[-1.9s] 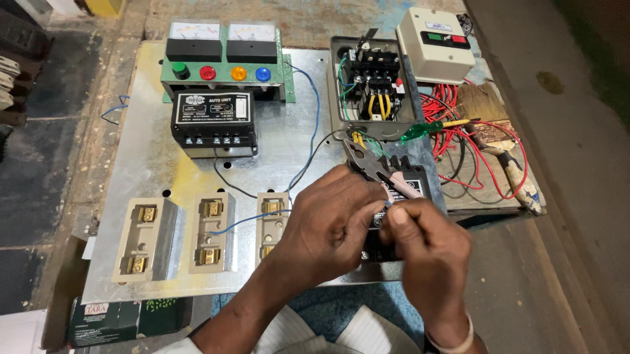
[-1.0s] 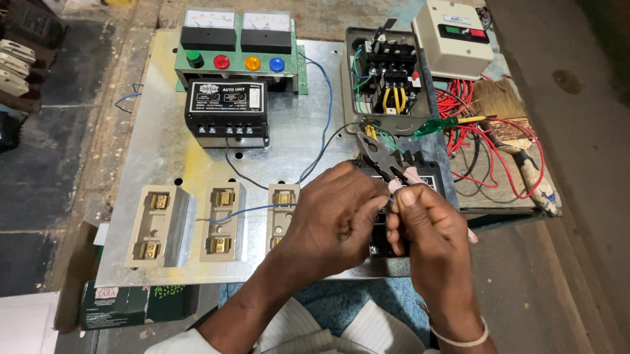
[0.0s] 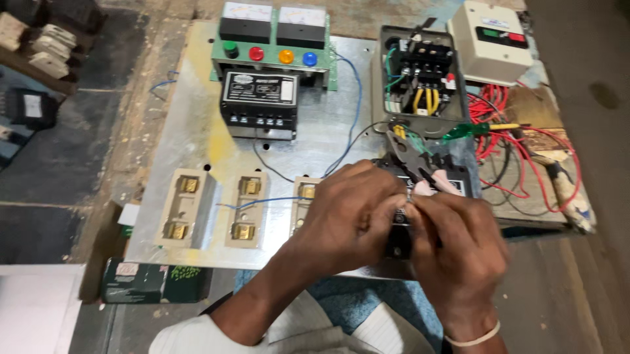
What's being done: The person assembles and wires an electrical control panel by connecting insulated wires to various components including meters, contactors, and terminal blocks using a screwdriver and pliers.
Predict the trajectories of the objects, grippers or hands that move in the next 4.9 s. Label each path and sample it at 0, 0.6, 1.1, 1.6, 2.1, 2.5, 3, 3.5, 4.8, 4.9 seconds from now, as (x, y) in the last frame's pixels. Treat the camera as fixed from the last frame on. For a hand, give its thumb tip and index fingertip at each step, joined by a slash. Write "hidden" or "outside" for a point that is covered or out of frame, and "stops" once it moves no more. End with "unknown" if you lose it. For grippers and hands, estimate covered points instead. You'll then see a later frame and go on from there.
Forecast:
pink-handled pliers: (432, 181) (432, 181) (432, 181) (432, 181) (432, 185) (520, 229) (451, 258) (456, 257) (487, 256) (488, 250)
short blue wire piece: (311, 200) (315, 196) (304, 192) (289, 188) (302, 190) (325, 200) (362, 215) (370, 221) (391, 199) (386, 189)
left hand: (395, 199)/(395, 196) (403, 203)/(397, 203) (383, 196)/(391, 192) (366, 155)/(366, 161) (387, 170)/(393, 168) (406, 180)/(410, 181) (445, 204)/(447, 200) (457, 215)/(458, 211) (480, 201)/(480, 200) (475, 193)/(474, 195)
right hand: (411, 207)/(422, 196) (430, 206)/(421, 205) (427, 206)/(402, 223) (387, 214)/(403, 185) (432, 215)/(457, 183) (495, 268)/(475, 230) (438, 311)/(430, 253) (442, 307)/(435, 261) (456, 285)/(464, 273) (460, 282)/(470, 272)

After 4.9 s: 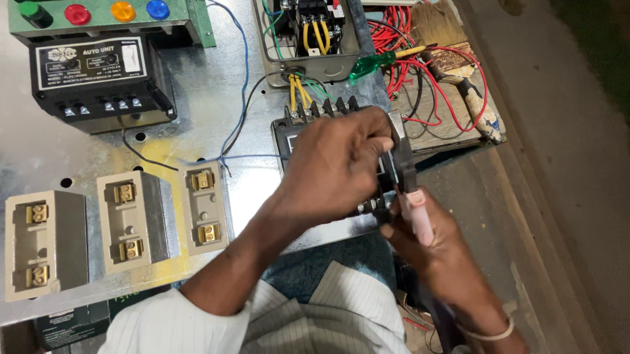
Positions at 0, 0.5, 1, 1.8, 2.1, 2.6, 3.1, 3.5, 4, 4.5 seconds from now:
pink-handled pliers: (409, 195) (420, 137) (418, 140) (410, 143) (416, 141) (421, 139) (425, 140) (420, 132) (430, 142) (445, 129)
short blue wire piece: (283, 157) (276, 142) (276, 154) (289, 157) (293, 141) (292, 138) (292, 139) (295, 120) (301, 114) (310, 111)
left hand: (380, 141)/(380, 143) (357, 109)/(370, 115) (362, 87)/(376, 88) (379, 99)/(383, 112) (382, 117)/(384, 98) (386, 84)/(388, 94) (399, 90)/(400, 96) (395, 96)/(396, 79) (408, 87)/(401, 87) (430, 65)/(434, 96)
right hand: (387, 234)/(395, 222) (414, 168)/(402, 163) (406, 177)/(418, 143) (401, 170)/(410, 147) (413, 192)/(404, 179) (414, 170)/(420, 134) (409, 169)/(415, 143) (404, 165)/(400, 159) (424, 72)/(406, 74) (443, 38)/(436, 68)

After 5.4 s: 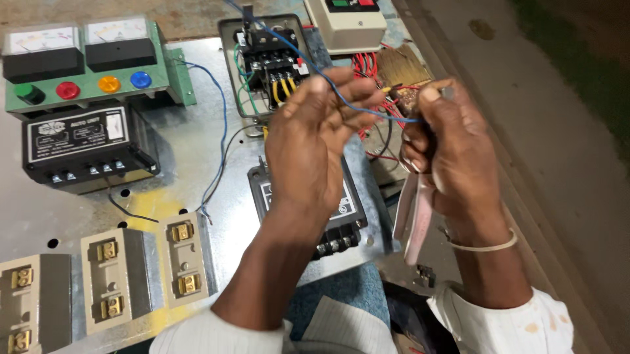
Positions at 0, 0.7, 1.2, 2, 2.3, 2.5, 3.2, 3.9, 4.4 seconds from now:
pink-handled pliers: (421, 171) hidden hidden (444, 223) (458, 196) (451, 204) (457, 207) (471, 181) (438, 185)
short blue wire piece: (323, 77) (386, 32) outside (467, 4) (433, 66) (408, 99) (364, 150) (353, 146) (355, 144)
left hand: (323, 84)/(351, 79) (374, 18)/(390, 18) (430, 13)/(434, 27) (457, 19)/(460, 31) (462, 67)/(447, 38) (469, 165)/(483, 134) (438, 158)/(449, 147) (426, 139)/(432, 132) (434, 135)/(433, 134)
right hand: (429, 90)/(426, 104) (417, 88)/(428, 131) (447, 108)/(441, 142) (480, 126)/(458, 167) (521, 115)/(485, 146) (514, 122)/(469, 148) (507, 132)/(471, 141) (453, 180)/(439, 165) (422, 206)/(418, 182)

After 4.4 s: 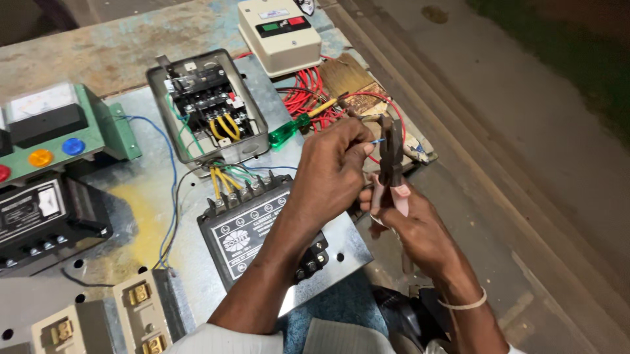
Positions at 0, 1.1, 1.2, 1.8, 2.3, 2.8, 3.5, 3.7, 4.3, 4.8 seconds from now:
pink-handled pliers: (391, 187) (392, 193) (392, 193) (391, 199) (402, 202) (442, 210) (412, 198) (403, 194) (419, 204) (392, 204)
short blue wire piece: (293, 168) (298, 169) (298, 169) (305, 168) (308, 172) (395, 134) (327, 59) (317, 52) (369, 32) (248, 90)
left hand: (366, 143)/(365, 143) (368, 165)/(372, 151) (372, 168)/(373, 153) (381, 177)/(378, 169) (386, 183)/(390, 167) (393, 169)/(383, 168) (326, 62)/(334, 74) (311, 54)/(321, 65) (363, 40)/(359, 64) (261, 9)/(266, 19)
right hand: (379, 211)/(372, 187) (382, 217)/(374, 206) (382, 217)/(375, 207) (386, 231)/(377, 226) (392, 217)/(380, 212) (489, 155)/(451, 151) (365, 160)/(367, 178) (330, 162)/(349, 178) (353, 167)/(369, 184) (414, 159)/(416, 179)

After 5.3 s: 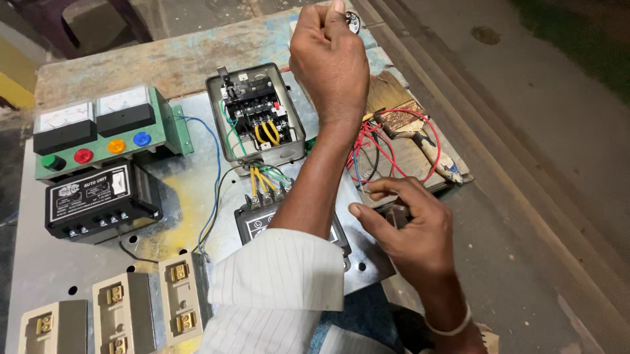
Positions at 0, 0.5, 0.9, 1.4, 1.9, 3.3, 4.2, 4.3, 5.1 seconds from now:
pink-handled pliers: (399, 218) (411, 203) (425, 210) (428, 255) (435, 244) (424, 256) (426, 253) (438, 220) (424, 247)
short blue wire piece: (355, 157) (365, 139) (328, 142) (333, 159) (330, 164) (321, 178) (312, 179) (307, 178) (295, 173)
left hand: (335, 2)/(339, 28) (342, 88)/(322, 54) (376, 180)/(387, 174) (372, 199)/(390, 190) (385, 208)/(383, 204) (373, 223)/(374, 220) (362, 220)/(365, 214) (358, 219)/(363, 213) (348, 214)/(350, 214)
right hand: (361, 207)/(374, 191) (389, 175)/(393, 170) (394, 182)/(399, 176) (428, 182)/(409, 203) (402, 206)/(411, 204) (386, 228)/(400, 212) (431, 214)/(405, 209) (449, 215)/(416, 207) (435, 274)/(428, 225)

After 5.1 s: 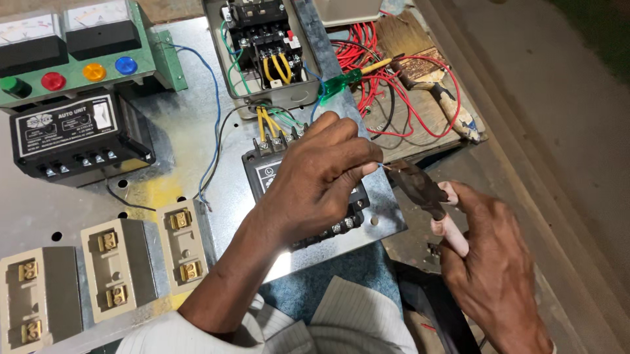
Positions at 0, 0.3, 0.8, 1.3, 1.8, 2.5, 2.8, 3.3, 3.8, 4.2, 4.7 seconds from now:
pink-handled pliers: (443, 208) (444, 211) (427, 250) (427, 221) (425, 266) (447, 122) (406, 106) (403, 114) hidden hidden hidden
short blue wire piece: (314, 114) (313, 117) (319, 110) (316, 112) (327, 109) (371, 97) (352, 105) (386, 83) (369, 99) (362, 97) (356, 92)
left hand: (372, 167)/(373, 167) (368, 170)/(372, 169) (350, 170)/(372, 172) (366, 171)/(373, 168) (346, 187)/(371, 186) (395, 203)/(421, 196) (410, 196)/(406, 189) (412, 191)/(415, 170) (395, 173)/(398, 149) (350, 166)/(368, 144) (221, 152)/(208, 152)
right hand: (450, 237)/(452, 185) (459, 240)/(464, 186) (436, 296)/(403, 271) (432, 252)/(441, 197) (435, 303)/(405, 276) (436, 150)/(439, 135) (404, 133)/(416, 102) (407, 148)/(407, 98) (382, 119)/(373, 111) (372, 112)/(367, 96) (382, 107)/(381, 96)

